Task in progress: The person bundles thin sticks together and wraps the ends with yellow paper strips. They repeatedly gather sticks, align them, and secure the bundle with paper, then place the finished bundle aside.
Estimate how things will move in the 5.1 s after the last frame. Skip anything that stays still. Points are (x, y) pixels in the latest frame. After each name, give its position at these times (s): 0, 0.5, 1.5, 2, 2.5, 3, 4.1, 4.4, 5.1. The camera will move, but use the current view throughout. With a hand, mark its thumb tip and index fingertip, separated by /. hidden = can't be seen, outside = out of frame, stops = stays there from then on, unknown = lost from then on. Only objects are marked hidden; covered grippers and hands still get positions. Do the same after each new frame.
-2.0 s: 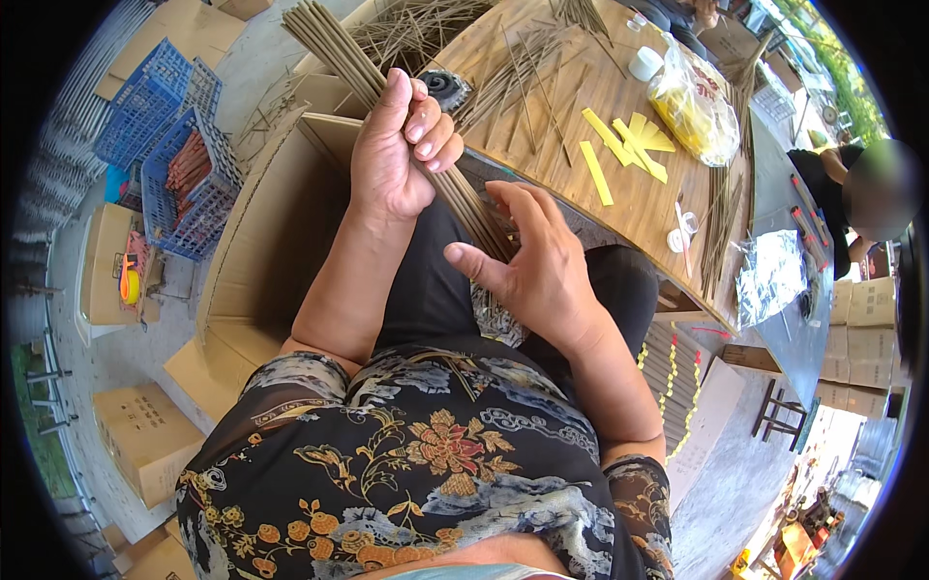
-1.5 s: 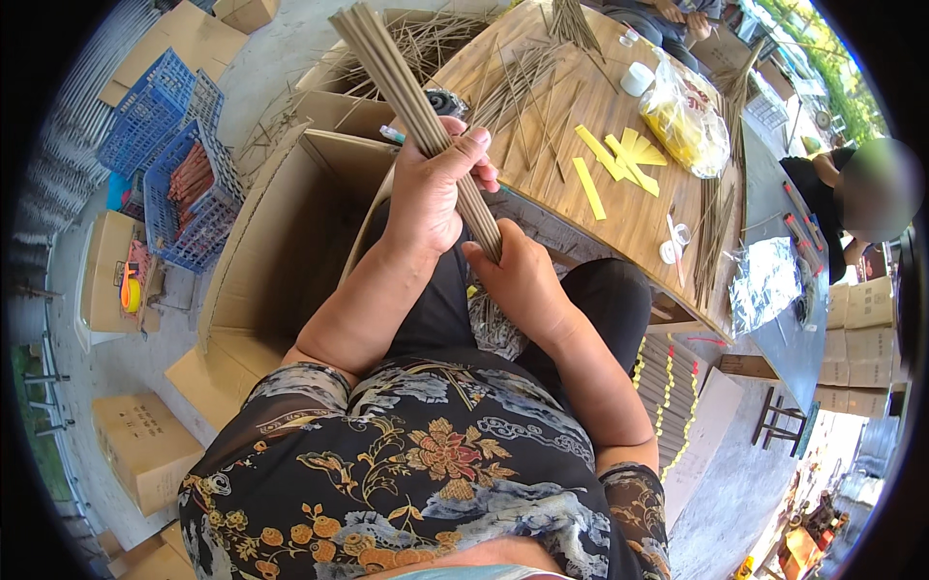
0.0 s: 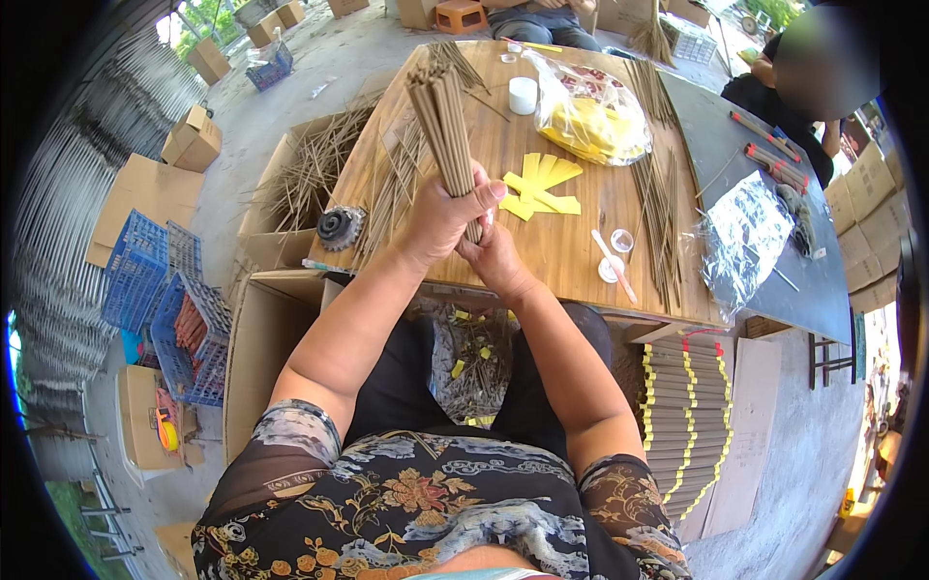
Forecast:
bundle of thin brown sticks: (457, 171) (445, 174) (435, 181) (390, 274) (381, 307) (380, 324) (365, 319) stops
left hand: (498, 185)/(481, 190) (442, 105)/(438, 131) (445, 108)/(442, 136) (370, 182)/(378, 214) (349, 223)/(351, 256) (350, 237)/(353, 262) (273, 191)/(290, 206) (292, 211)/(312, 208) (352, 262)/(362, 264)
right hand: (446, 236)/(455, 224) (443, 238)/(455, 239) (437, 243)/(454, 246) (399, 332)/(425, 340) (398, 356)/(426, 356) (385, 366)/(408, 363) (400, 373)/(426, 373) (395, 363)/(422, 360) (384, 365)/(405, 361)

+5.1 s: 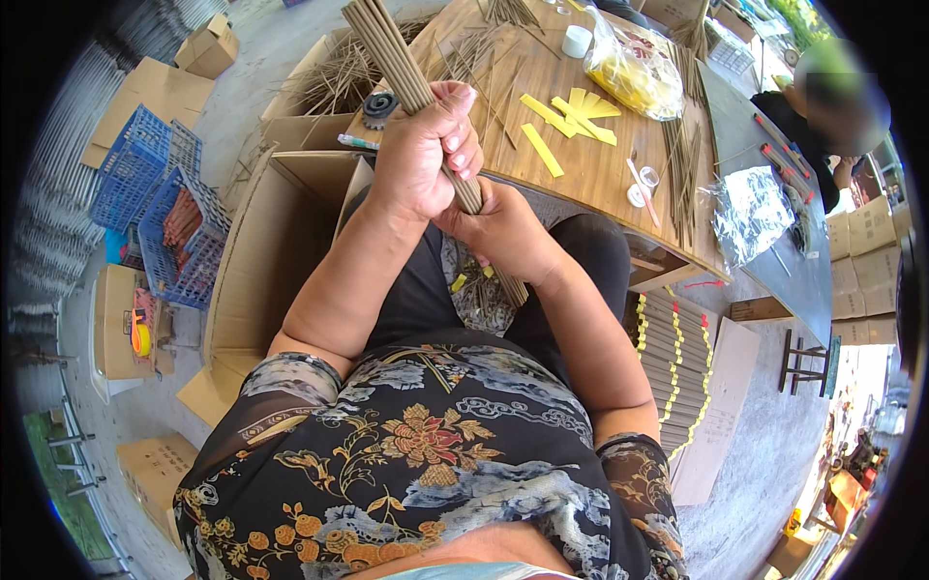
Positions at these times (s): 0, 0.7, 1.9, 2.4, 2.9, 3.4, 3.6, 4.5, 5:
bundle of thin brown sticks: (449, 157) (539, 67) (478, 86) (547, 152) (534, 184) (541, 210) (541, 210) (559, 202) (556, 206)
left hand: (462, 89)/(467, 98) (589, 68)/(577, 72) (529, 55)/(525, 64) (545, 198)/(545, 179) (519, 248)/(519, 228) (534, 259)/(528, 249) (524, 261)/(526, 236) (535, 248)/(531, 221) (536, 261)/(541, 238)
right hand: (441, 214)/(458, 219) (516, 112)/(521, 93) (469, 209)/(482, 207) (518, 93)/(525, 77) (543, 100)/(543, 142) (568, 114)/(552, 160) (583, 129)/(568, 184) (607, 122)/(590, 175) (587, 131)/(583, 180)

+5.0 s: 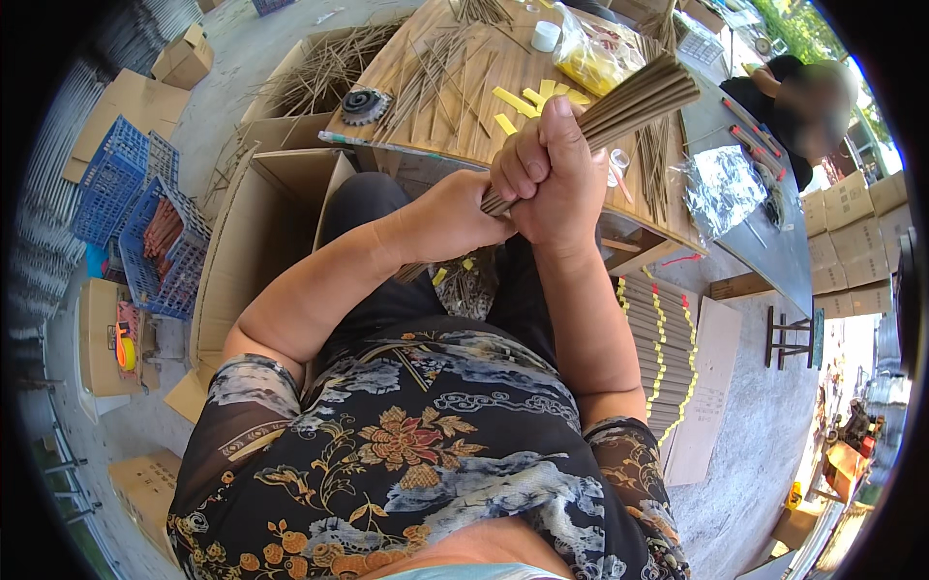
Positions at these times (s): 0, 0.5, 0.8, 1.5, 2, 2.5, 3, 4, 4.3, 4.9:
bundle of thin brown sticks: (530, 174) (538, 169) (539, 170) (514, 188) (482, 210) (469, 219) (473, 186) (414, 156) (408, 151) (426, 199)
yellow paper strip: (507, 126) (507, 126) (507, 126) (507, 126) (507, 126) (507, 126) (507, 126) (507, 164) (508, 192) (425, 227)
left hand: (514, 231)/(517, 211) (517, 197)/(513, 180) (515, 208)/(515, 188) (496, 228)/(491, 189) (453, 208)/(473, 240) (447, 219)/(458, 254) (443, 209)/(454, 241) (394, 167)/(414, 196) (388, 158)/(406, 192) (407, 211)/(425, 234)
right hand: (554, 99)/(553, 144) (579, 93)/(567, 136) (578, 103)/(565, 147) (547, 114)/(545, 151) (515, 121)/(513, 163) (495, 129)/(497, 171) (475, 121)/(481, 158) (511, 180)/(511, 167) (493, 170)/(483, 167) (422, 219)/(420, 241)

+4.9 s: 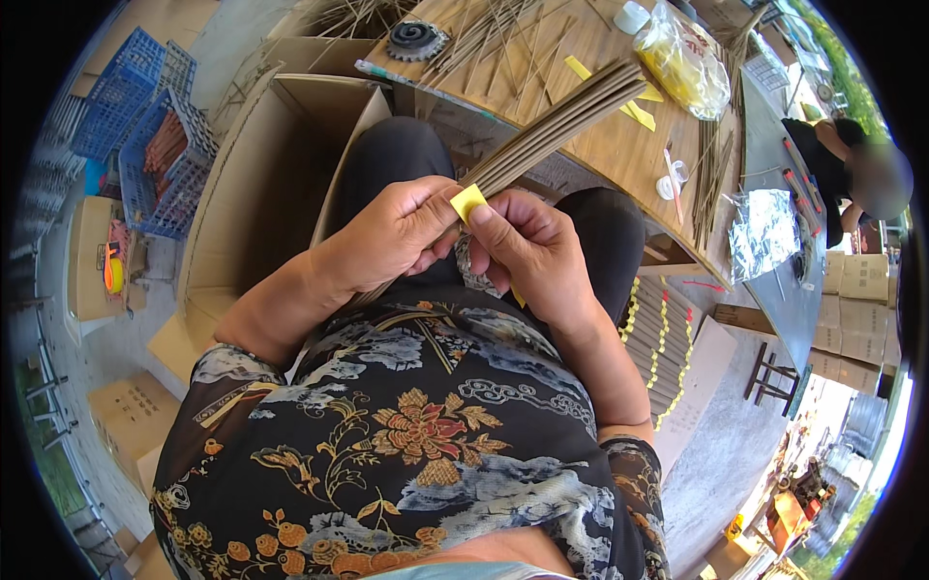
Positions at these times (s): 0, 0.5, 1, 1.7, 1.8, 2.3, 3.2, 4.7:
bundle of thin brown sticks: (486, 181) (486, 193) (488, 194) (487, 188) (491, 190) (518, 208) (535, 238) (526, 214)
yellow paper strip: (472, 206) (470, 209) (474, 202) (473, 203) (477, 205) (478, 211) (473, 224) (503, 232)
left hand: (463, 193)/(474, 220) (463, 202)/(488, 214) (463, 198)/(480, 237) (461, 198)/(481, 202) (468, 203)/(483, 187) (480, 226)/(507, 188) (496, 237)/(510, 272) (485, 218)/(503, 197)
right hand: (481, 211)/(470, 232) (474, 215)/(479, 248) (474, 218)/(481, 250) (484, 213)/(505, 212) (479, 221)/(484, 228) (500, 243)/(482, 233) (507, 278)/(498, 248) (506, 247)/(518, 267)

